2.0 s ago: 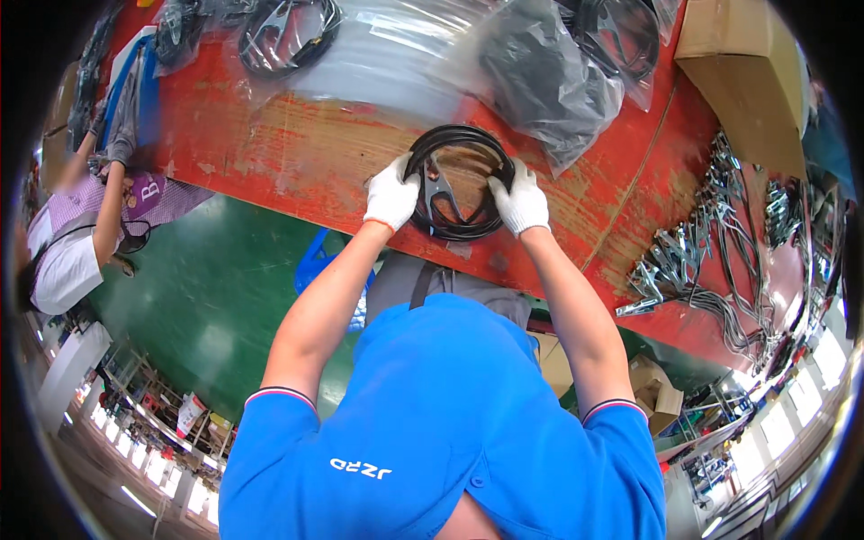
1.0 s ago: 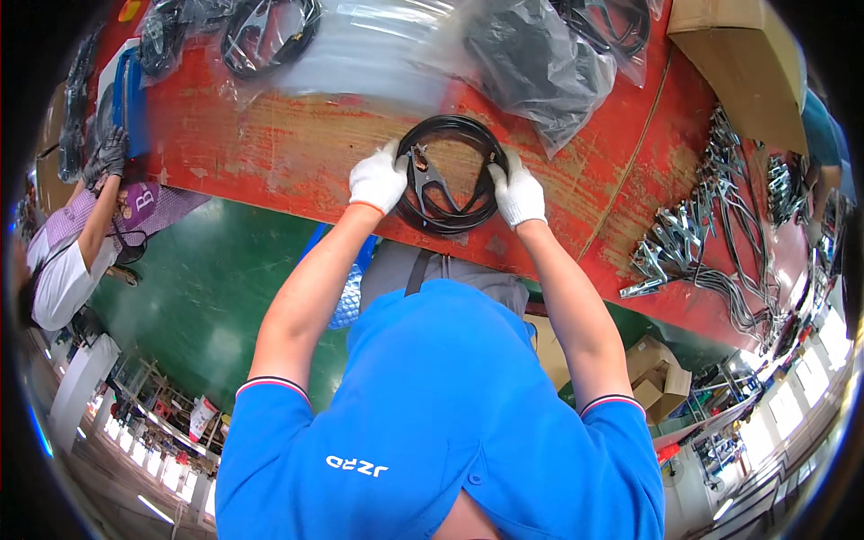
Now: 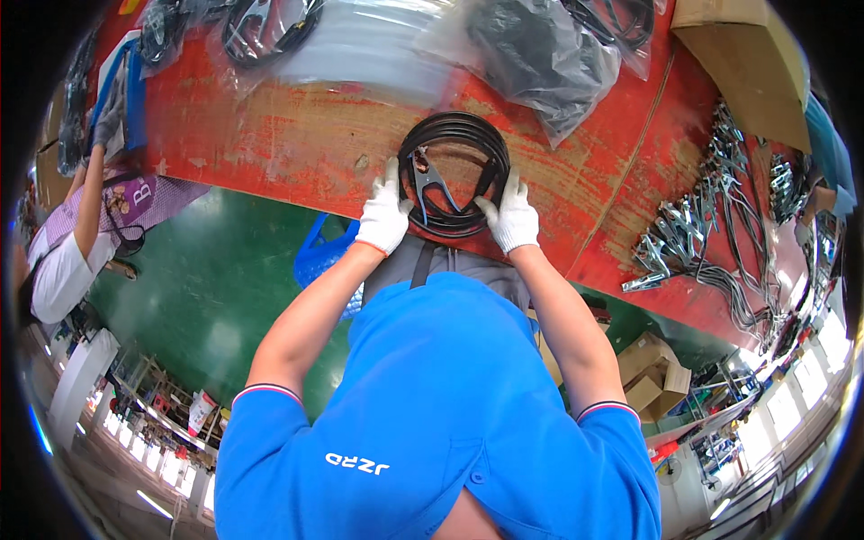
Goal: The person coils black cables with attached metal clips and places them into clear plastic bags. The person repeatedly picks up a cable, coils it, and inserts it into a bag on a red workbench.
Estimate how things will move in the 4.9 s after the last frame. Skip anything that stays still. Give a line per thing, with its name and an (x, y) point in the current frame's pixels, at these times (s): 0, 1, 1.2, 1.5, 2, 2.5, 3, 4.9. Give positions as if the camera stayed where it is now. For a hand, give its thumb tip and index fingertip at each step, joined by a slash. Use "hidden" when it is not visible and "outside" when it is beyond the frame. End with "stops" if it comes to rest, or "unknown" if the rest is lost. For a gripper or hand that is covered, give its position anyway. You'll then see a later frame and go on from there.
black cable with metal clamp: (452, 175) (448, 170) (451, 167) (453, 164) (453, 168) (461, 171) (444, 184) (430, 191)
left hand: (407, 203)/(389, 159) (409, 137)/(399, 139) (410, 135)/(401, 128) (411, 138)/(407, 127) (440, 147)/(423, 112) (447, 154)/(432, 115) (430, 165)/(415, 131) (383, 117)/(373, 115)
right hand: (478, 200)/(518, 167) (478, 166)/(494, 145) (424, 198)/(445, 166) (429, 204)/(447, 172) (478, 164)/(499, 127) (508, 162)/(511, 163) (491, 180)/(506, 162) (500, 115)/(513, 119)

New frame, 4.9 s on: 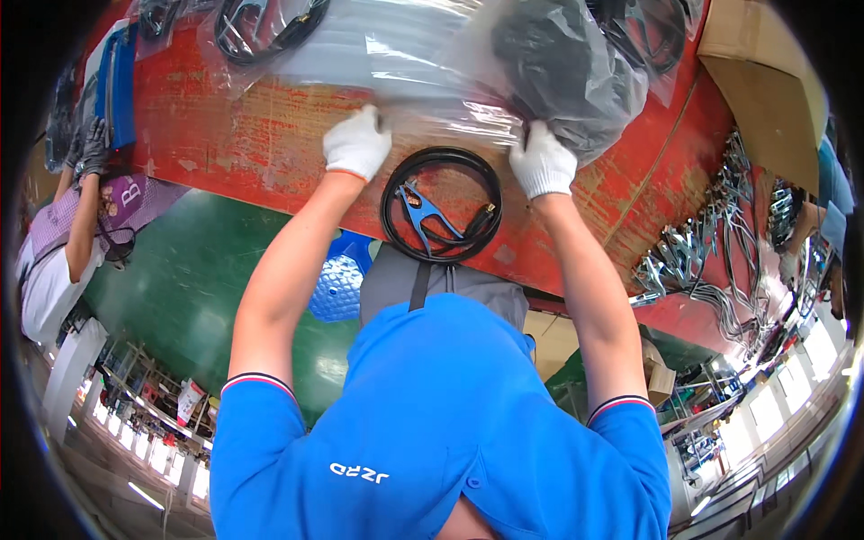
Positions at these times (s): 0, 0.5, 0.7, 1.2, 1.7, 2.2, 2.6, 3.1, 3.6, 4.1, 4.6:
black cable with metal clamp: (441, 205) (441, 205) (441, 205) (441, 205) (441, 205) (441, 205) (441, 205) (441, 205) (441, 205) (437, 204) (435, 253)
clear plastic bag: (445, 92) (445, 103) (446, 108) (444, 100) (443, 116) (440, 136) (440, 145) (438, 143) (442, 139) (439, 176) (436, 228)
left hand: (391, 123)/(380, 120) (410, 153)/(405, 154) (394, 138)/(395, 155) (388, 146)/(383, 155) (386, 161)/(380, 161) (376, 185)/(373, 180) (376, 196)/(371, 195) (373, 213)/(367, 210) (375, 203)/(369, 203) (383, 244)/(375, 245) (341, 267)/(346, 279)
right hand: (516, 130)/(529, 134) (490, 163)/(491, 168) (502, 159)/(488, 173) (509, 162)/(495, 177) (510, 176)/(509, 172) (501, 179)/(507, 183) (499, 189)/(503, 198) (497, 200)/(499, 209) (500, 202)/(499, 209) (488, 236)/(480, 247) (522, 249)/(522, 269)

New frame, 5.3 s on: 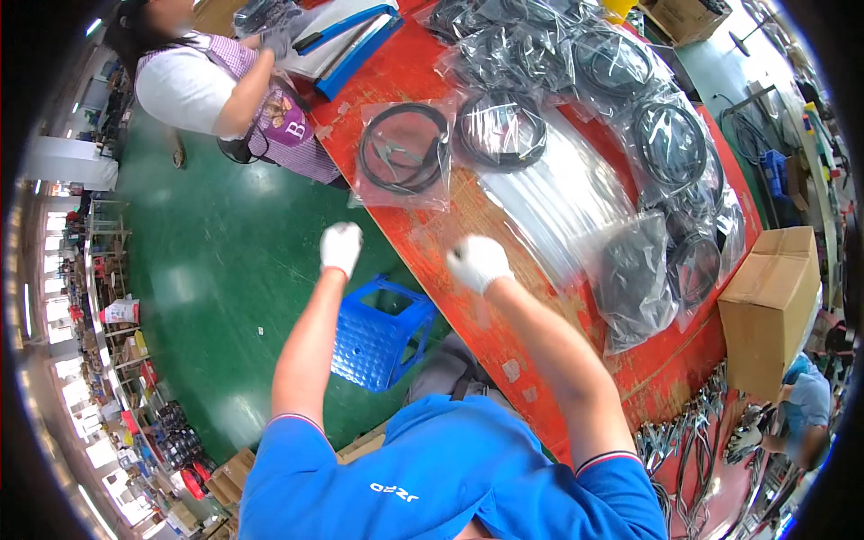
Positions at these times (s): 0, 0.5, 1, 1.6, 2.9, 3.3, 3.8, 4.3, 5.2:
black cable with metal clamp: hidden hidden hidden hidden (647, 408) (550, 370) (492, 397) (561, 424) (538, 390)
left hand: (354, 231)/(352, 238) (532, 275)/(523, 272) (588, 385)/(580, 378) (642, 479)/(649, 475) (584, 373)/(567, 369) (384, 227)/(393, 251) (466, 275)/(470, 287) (562, 410)/(547, 406) (504, 298)/(511, 331)
right hand: (449, 255)/(461, 262) (604, 429)/(591, 434) (588, 486)/(589, 486) (661, 481)/(663, 476) (651, 481)/(659, 476) (611, 455)/(620, 439) (521, 462)/(517, 449) (548, 452)/(545, 438) (627, 431)/(633, 420)

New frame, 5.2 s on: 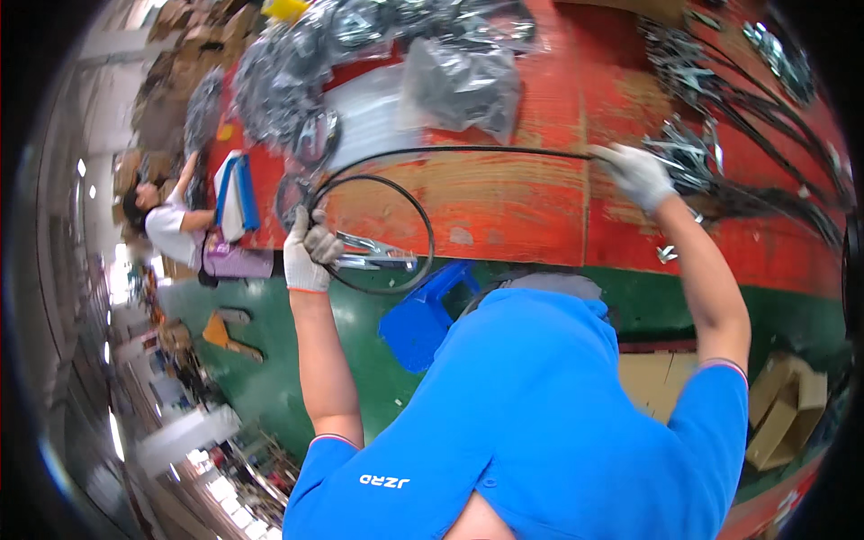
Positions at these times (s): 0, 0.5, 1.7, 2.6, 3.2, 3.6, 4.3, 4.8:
black cable with metal clamp: (378, 223) (393, 231) (411, 233) (381, 255) (463, 267) (449, 255) (421, 210) (428, 207)
left hand: (292, 210)/(316, 217) (344, 206)/(363, 219) (375, 208)/(393, 223) (332, 238)/(337, 255) (450, 239)/(463, 248) (459, 243)/(447, 254) (424, 252)/(412, 237) (422, 201)/(391, 184)
right hand: (600, 164)/(592, 150) (459, 302)/(460, 296) (480, 295)/(485, 282) (576, 224)/(576, 219) (469, 285)/(468, 273) (458, 203)/(456, 216) (445, 201)/(471, 194) (458, 200)/(467, 192)

